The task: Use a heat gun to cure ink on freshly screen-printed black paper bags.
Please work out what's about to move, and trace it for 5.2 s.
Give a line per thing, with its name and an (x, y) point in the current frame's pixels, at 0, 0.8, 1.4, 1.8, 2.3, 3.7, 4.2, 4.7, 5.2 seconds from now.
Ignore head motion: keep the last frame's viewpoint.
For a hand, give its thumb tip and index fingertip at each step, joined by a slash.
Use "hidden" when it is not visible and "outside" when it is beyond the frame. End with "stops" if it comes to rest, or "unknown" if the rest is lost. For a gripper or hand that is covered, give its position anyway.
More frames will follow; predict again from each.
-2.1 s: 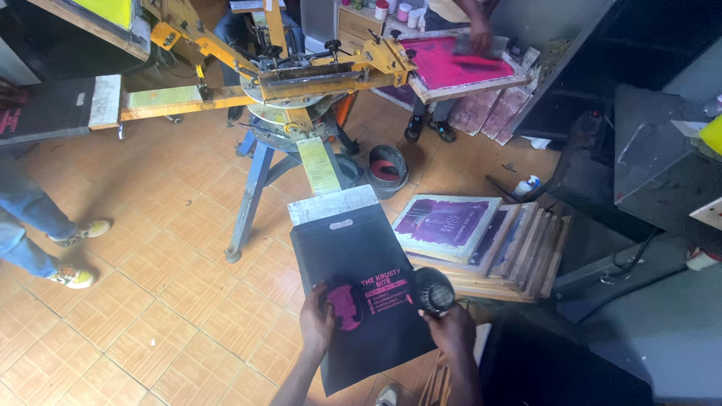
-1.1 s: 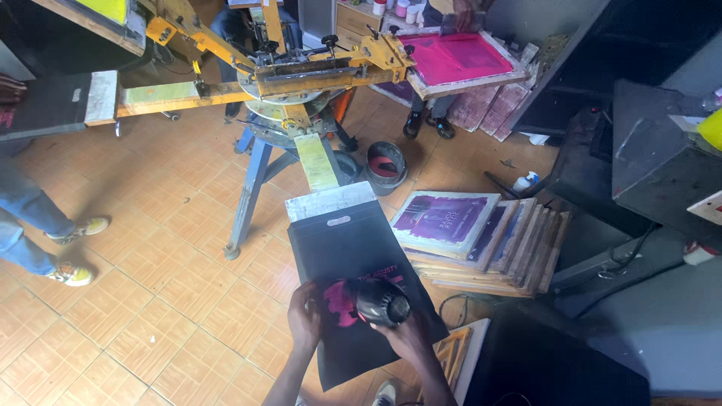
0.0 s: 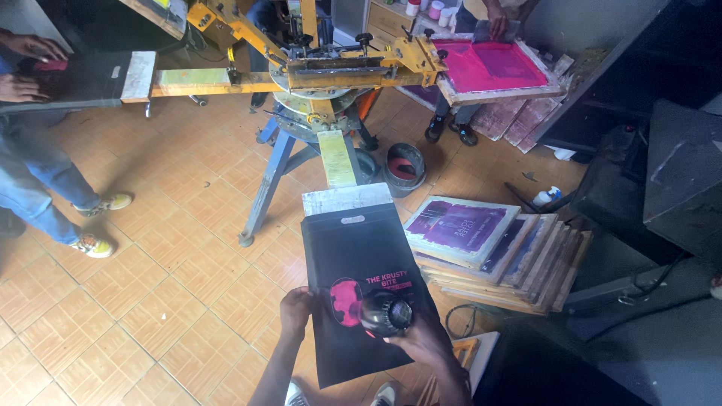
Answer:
black hair dryer (heat gun): (385, 312) (393, 315) (360, 289) (384, 323) (422, 290) (432, 310) (403, 306) (411, 302) (424, 305)
left hand: (311, 295)/(312, 291) (301, 289)/(302, 286) (298, 288)/(301, 284) (297, 286)/(300, 284) (302, 289)/(307, 283) (375, 329)/(362, 294) (368, 288)/(377, 305) (378, 285)/(385, 280) (391, 276)/(407, 284)
right hand: (383, 341)/(393, 299) (395, 341)/(403, 309) (355, 316)/(360, 293) (385, 324)/(391, 289) (412, 312)/(424, 301) (417, 330)/(428, 308) (383, 326)/(393, 309) (390, 321)/(393, 320) (399, 319)/(406, 304)

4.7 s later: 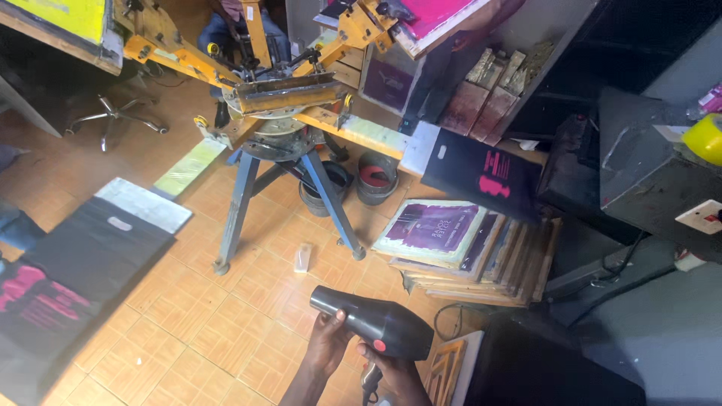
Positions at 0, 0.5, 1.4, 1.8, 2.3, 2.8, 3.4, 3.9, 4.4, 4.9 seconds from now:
black hair dryer (heat gun): (380, 324) (396, 322) (395, 309) (393, 297) (402, 297) (404, 304) (408, 312) (403, 323) (374, 338) (362, 345)
left hand: (344, 311)/(352, 303) (358, 298)/(376, 304) (389, 352)/(387, 317) (368, 357)/(353, 313) (363, 336)/(358, 296) (358, 334)/(356, 298) (344, 332)/(341, 301) (342, 331)/(346, 308) (302, 321)/(306, 309) (280, 329)/(285, 317)
right hand: (360, 346)/(364, 344) (374, 340)/(379, 323) (388, 336)/(397, 333) (387, 321)/(395, 334) (396, 320)/(408, 322) (394, 327)/(403, 342) (398, 336)/(407, 331) (395, 350)/(403, 338) (364, 363)/(381, 321) (355, 369)/(359, 342)

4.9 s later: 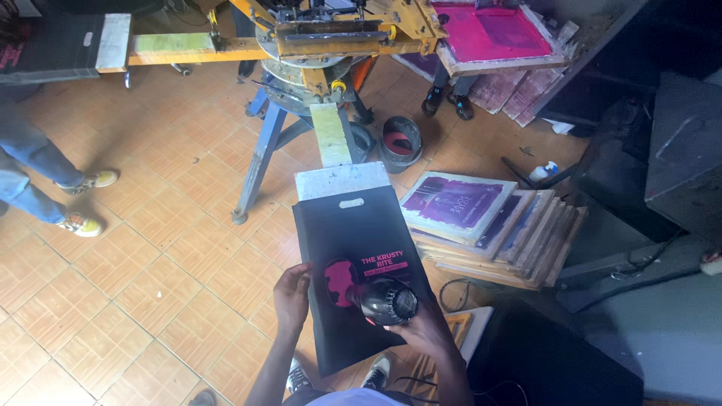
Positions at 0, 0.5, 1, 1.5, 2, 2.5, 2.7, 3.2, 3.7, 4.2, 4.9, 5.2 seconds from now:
black hair dryer (heat gun): (386, 301) (361, 288) (346, 287) (374, 267) (369, 278) (367, 282) (351, 288) (360, 270) (379, 292) (375, 269) (418, 279) (418, 282)
right hand: (377, 322)/(382, 298) (364, 315)/(370, 298) (350, 314)/(354, 301) (370, 291)/(379, 285) (371, 302)/(378, 296) (371, 308)/(381, 294) (353, 316)/(356, 288) (354, 298)/(360, 281) (379, 321)/(383, 287) (366, 295)/(376, 278) (408, 304)/(416, 291) (410, 310)/(422, 307)

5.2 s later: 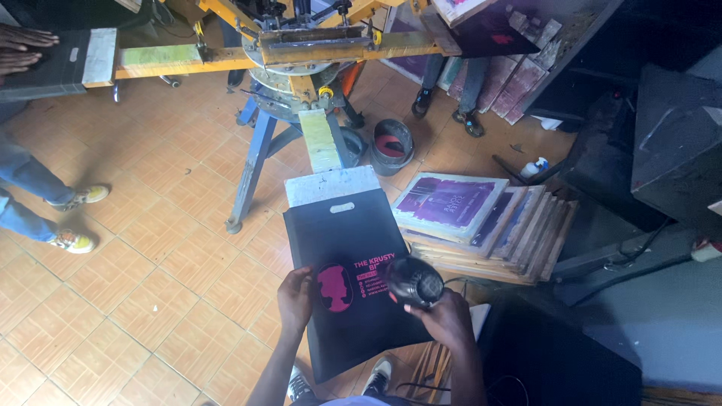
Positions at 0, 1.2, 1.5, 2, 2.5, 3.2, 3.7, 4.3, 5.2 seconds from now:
black hair dryer (heat gun): (414, 282) (400, 284) (400, 289) (427, 289) (470, 263) (427, 272) (436, 268) (429, 288) (401, 305)
left hand: (307, 277)/(312, 269) (363, 279)/(372, 271) (369, 272)/(373, 273) (397, 267)/(402, 266) (391, 273)/(388, 265) (368, 275)/(371, 270) (359, 274)/(362, 269) (363, 271)/(366, 266) (332, 269)/(336, 264)
right hand: (407, 310)/(419, 306) (375, 303)/(377, 288) (376, 306)/(380, 295) (395, 304)/(403, 284) (450, 276)/(471, 258) (414, 295)/(421, 278) (423, 290)/(435, 291) (413, 310)/(428, 287) (393, 328)/(402, 303)

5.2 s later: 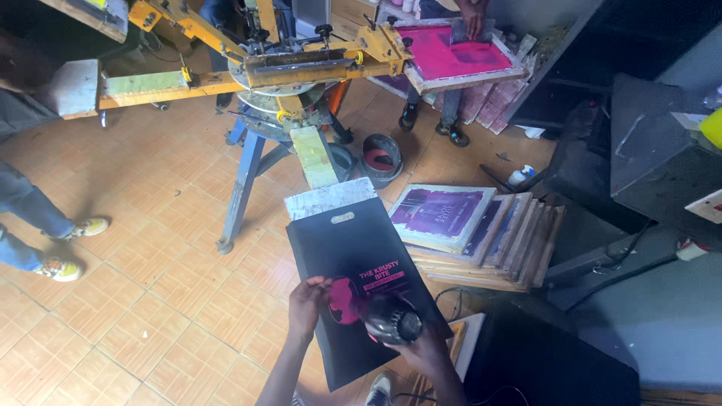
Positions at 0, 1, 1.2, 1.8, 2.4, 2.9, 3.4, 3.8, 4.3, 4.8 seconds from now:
black hair dryer (heat gun): (390, 319) (377, 303) (357, 297) (369, 292) (365, 317) (368, 306) (371, 310) (367, 287) (401, 287) (412, 293)
left hand: (320, 286)/(324, 280) (306, 303)/(306, 291) (303, 306)/(306, 295) (303, 307)/(304, 294) (289, 302)/(291, 291) (284, 300)/(286, 290) (286, 298)/(289, 290) (287, 295)/(290, 286) (292, 292)/(296, 284) (299, 288)/(302, 282)
right hand: (383, 343)/(391, 317) (377, 329)/(389, 320) (354, 322)/(363, 307) (368, 318)/(376, 302) (363, 345)/(369, 312) (362, 333)/(366, 304) (378, 336)/(385, 316) (374, 306)/(383, 303) (394, 309)/(405, 306) (406, 317)/(419, 312)

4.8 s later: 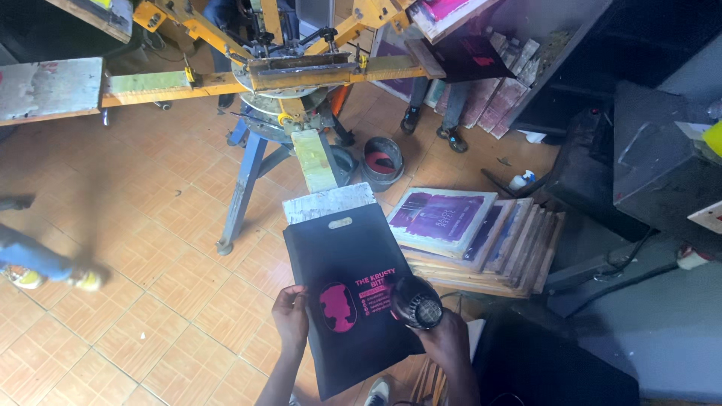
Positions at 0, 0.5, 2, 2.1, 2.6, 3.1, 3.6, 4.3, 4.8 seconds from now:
black hair dryer (heat gun): (415, 302) (389, 313) (416, 320) (420, 322) (448, 293) (419, 284) (405, 291) (419, 293) (419, 301)
left hand: (301, 295)/(304, 289) (302, 297)/(307, 291) (374, 280)/(390, 280) (378, 279)/(398, 285) (367, 302)/(372, 293) (343, 305)/(348, 299) (327, 291)/(331, 284) (332, 292)/(338, 286) (326, 296)/(332, 290)
right hand: (409, 326)/(422, 322) (384, 337)/(396, 329) (389, 334)/(407, 306) (394, 332)/(413, 307) (434, 312)/(443, 304) (408, 305)/(422, 312) (396, 317)/(406, 313) (409, 317)/(425, 325) (409, 326)/(426, 323)

